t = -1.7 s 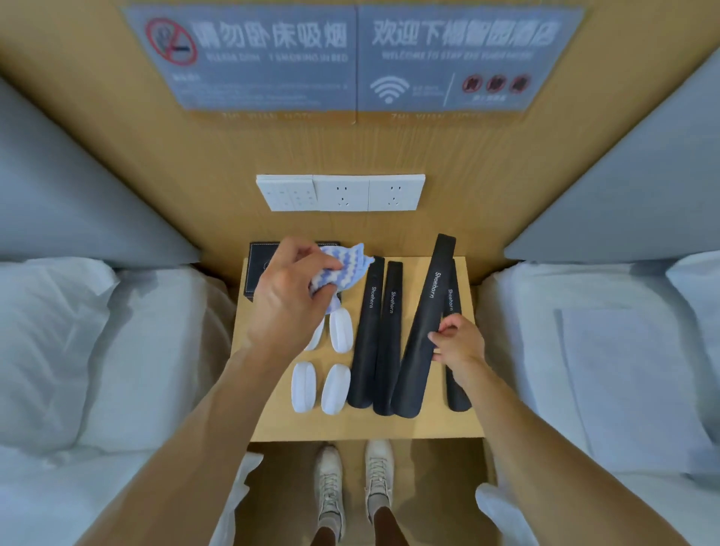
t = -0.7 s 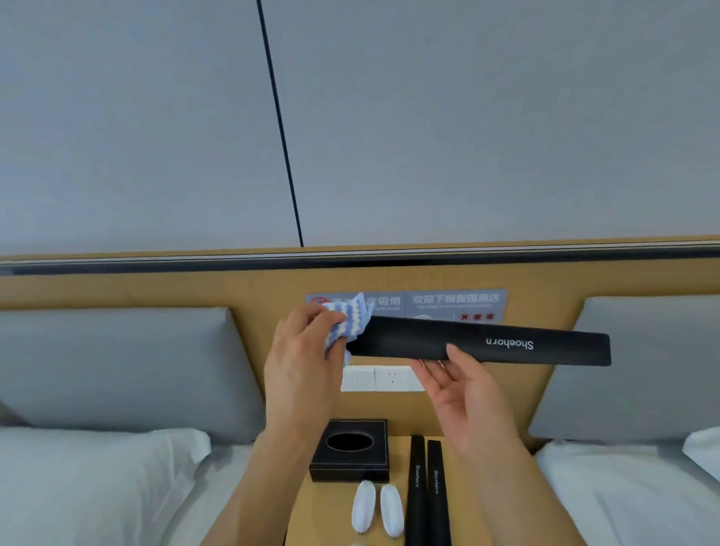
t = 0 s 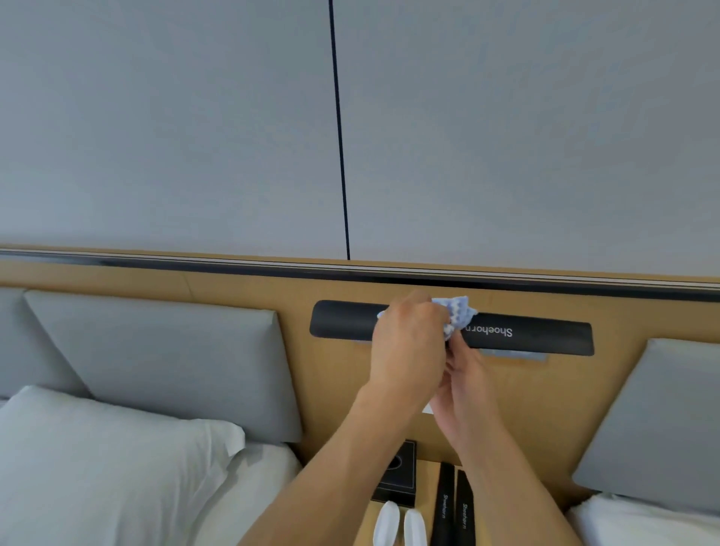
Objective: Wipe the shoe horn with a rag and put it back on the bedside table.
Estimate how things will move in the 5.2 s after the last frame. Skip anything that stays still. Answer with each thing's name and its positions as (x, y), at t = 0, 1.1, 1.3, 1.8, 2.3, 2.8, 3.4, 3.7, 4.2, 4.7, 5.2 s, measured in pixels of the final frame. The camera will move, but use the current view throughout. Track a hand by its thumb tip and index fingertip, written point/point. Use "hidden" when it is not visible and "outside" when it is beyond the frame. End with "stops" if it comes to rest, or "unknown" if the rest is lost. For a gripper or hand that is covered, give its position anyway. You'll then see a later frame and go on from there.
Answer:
blue and white striped rag: (453, 314) (431, 321) (434, 295) (410, 178) (452, 312) (414, 302) (425, 245) (427, 192) (487, 299) (479, 313) (465, 342)
long black shoehorn: (461, 330) (441, 345) (449, 348) (429, 335) (470, 336) (466, 342) (451, 366) (447, 345) (469, 332) (468, 315) (473, 325)
left hand: (432, 320)/(439, 325) (422, 332)/(433, 328) (422, 302)/(430, 297) (385, 190)/(394, 183) (435, 324)/(448, 319) (417, 306)/(414, 293) (405, 257)/(412, 251) (400, 205)/(407, 198) (467, 308)/(472, 300) (454, 327)/(459, 327) (447, 364)/(455, 354)
right hand: (448, 329)/(431, 319) (420, 345)/(410, 325) (435, 365)/(421, 345) (419, 367)/(407, 344) (451, 335)/(435, 313) (459, 361)/(455, 337) (444, 365)/(433, 336) (441, 350)/(432, 319) (462, 332)/(463, 295) (485, 316)/(458, 303) (482, 317)/(461, 318)

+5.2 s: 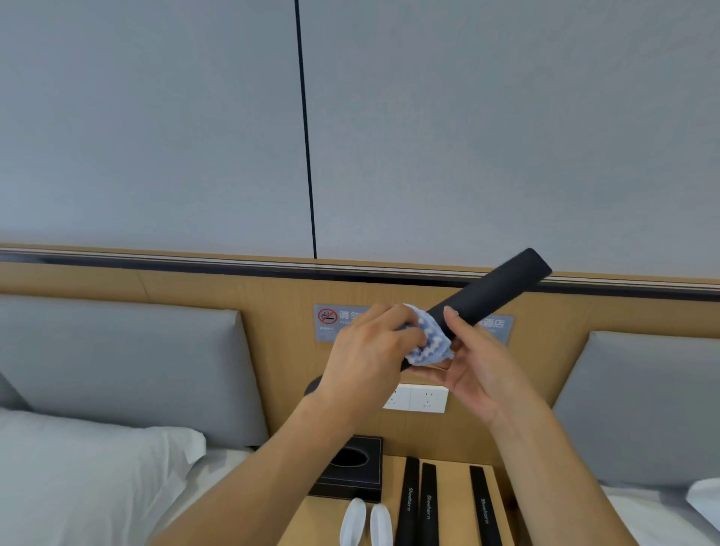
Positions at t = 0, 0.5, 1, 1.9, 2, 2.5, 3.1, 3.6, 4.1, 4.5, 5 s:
blue and white striped rag: (426, 338) (335, 276) (389, 280) (457, 439) (446, 449) (385, 475) (376, 473) (374, 484) (367, 492) (371, 479) (397, 396)
long black shoehorn: (433, 321) (443, 314) (425, 303) (494, 449) (494, 460) (475, 512) (453, 506) (458, 515) stops
long black shoehorn: (429, 518) (429, 518) (429, 518) (429, 518) (429, 518) (429, 518) (429, 518) (429, 518) (429, 518) (450, 505) (457, 424)
left hand: (409, 359)/(417, 349) (316, 298)/(327, 288) (378, 307)/(388, 295) (443, 443)/(449, 435) (433, 450)/(439, 443) (380, 479)/(382, 470) (370, 478)/(372, 467) (366, 489)/(369, 479) (360, 496)/(362, 485) (361, 482)/(364, 470) (389, 403)/(393, 380)
right hand: (442, 313)/(424, 315) (460, 320)/(460, 307) (440, 305)/(430, 292) (469, 448)/(469, 437) (477, 453)/(486, 456) (460, 505)/(480, 513) (447, 511)/(468, 510) (453, 516)/(464, 506) outside (447, 528)/(455, 525) (461, 444)/(457, 417)

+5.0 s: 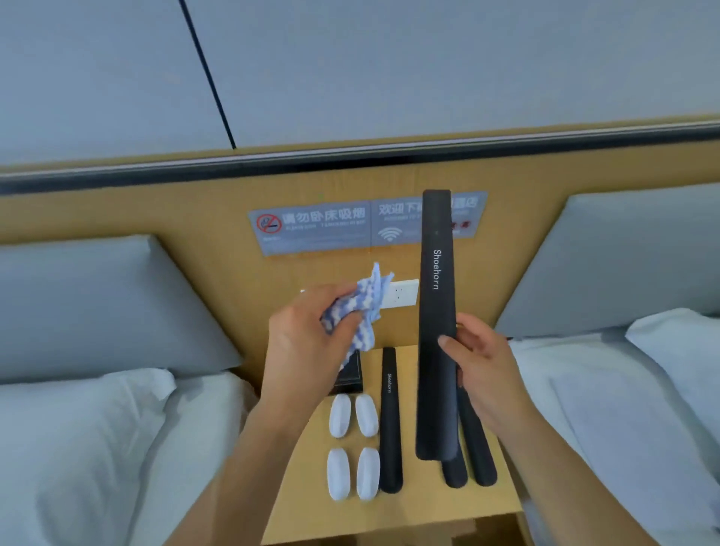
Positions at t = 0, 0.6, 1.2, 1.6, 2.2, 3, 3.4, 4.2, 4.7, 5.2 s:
blue and white striped rag: (362, 304) outside (422, 104) outside (414, 167) (254, 211) (333, 203) (356, 185) (258, 166) (335, 208)
long black shoehorn: (436, 324) (371, 160) (390, 150) (360, 170) (407, 150) (426, 188) (408, 197) (394, 231) (438, 194) (385, 202)
left hand: (354, 313)/(356, 287) outside (363, 143)/(379, 144) outside (385, 181)/(384, 177) (216, 238)/(236, 232) (324, 211)/(330, 204) (354, 227)/(355, 220) (230, 214)/(245, 180) (319, 226)/(329, 199)
right hand: (439, 338)/(434, 313) (375, 208)/(367, 150) (389, 170)/(375, 123) (362, 204)/(355, 132) (395, 194)/(400, 131) (465, 182)/(449, 162) (424, 194)/(401, 175) (400, 227)/(390, 217) (439, 190)/(438, 172) (384, 194)/(359, 201)

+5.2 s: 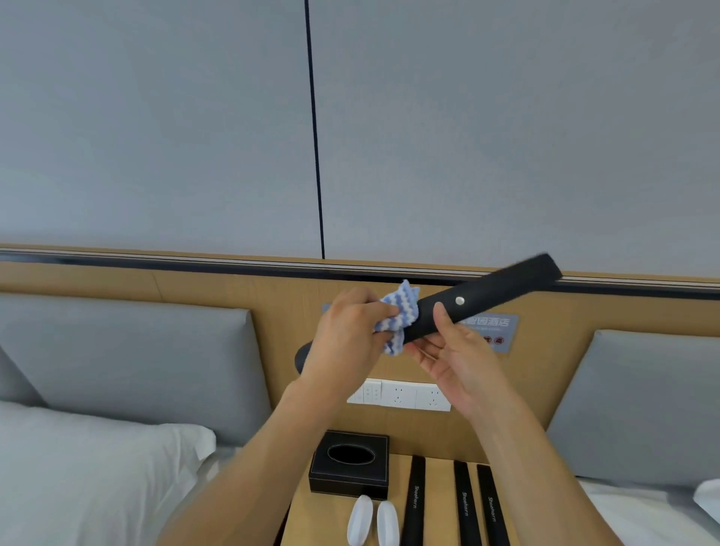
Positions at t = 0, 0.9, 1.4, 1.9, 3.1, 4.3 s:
blue and white striped rag: (397, 314) (449, 278) (453, 175) (475, 332) (393, 468) (358, 499)
long black shoehorn: (431, 315) (418, 334) (415, 331) (444, 365) outside (442, 516)
left hand: (384, 325)/(393, 308) (430, 289)/(444, 271) (425, 181)/(439, 167) (441, 341)/(464, 339) (380, 483)/(385, 470) (344, 512)/(350, 501)
right hand: (431, 310)/(413, 312) (414, 338)/(422, 291) (417, 349)/(405, 304) (456, 360)/(446, 326) outside/(465, 538) (415, 543)/(424, 542)

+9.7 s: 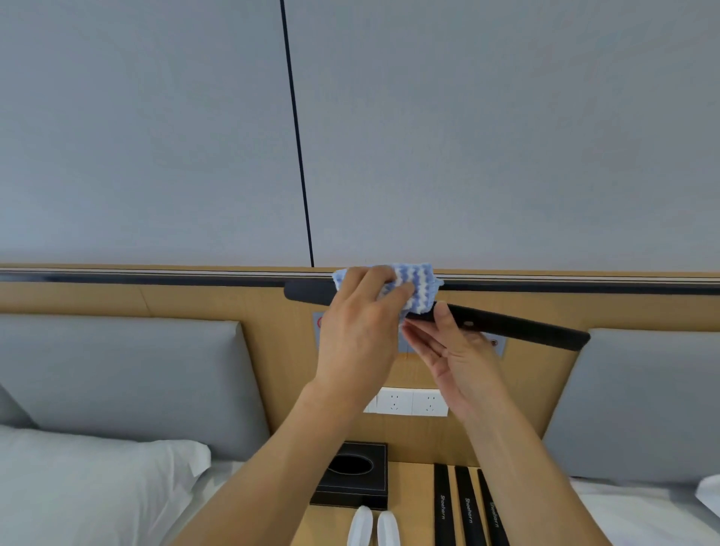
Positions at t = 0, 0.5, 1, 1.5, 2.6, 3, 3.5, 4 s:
blue and white striped rag: (407, 287) (367, 291) (335, 296) (389, 319) (411, 238) (446, 345) (418, 428) (383, 482)
long black shoehorn: (439, 314) (438, 316) (426, 308) (401, 315) (404, 342) (438, 370) (473, 466) outside
left hand: (393, 309)/(401, 291) (338, 321)/(354, 296) (319, 326)/(328, 302) (381, 330)/(387, 302) (385, 249)/(397, 239) (414, 351)/(436, 349) (398, 431)/(412, 419) (366, 491)/(377, 477)
right hand: (436, 309)/(421, 303) (435, 315)/(429, 300) (421, 305)/(405, 303) (406, 316)/(385, 317) (400, 369)/(388, 336) (432, 395)/(424, 365) (461, 466)/(453, 436) outside/(449, 535)

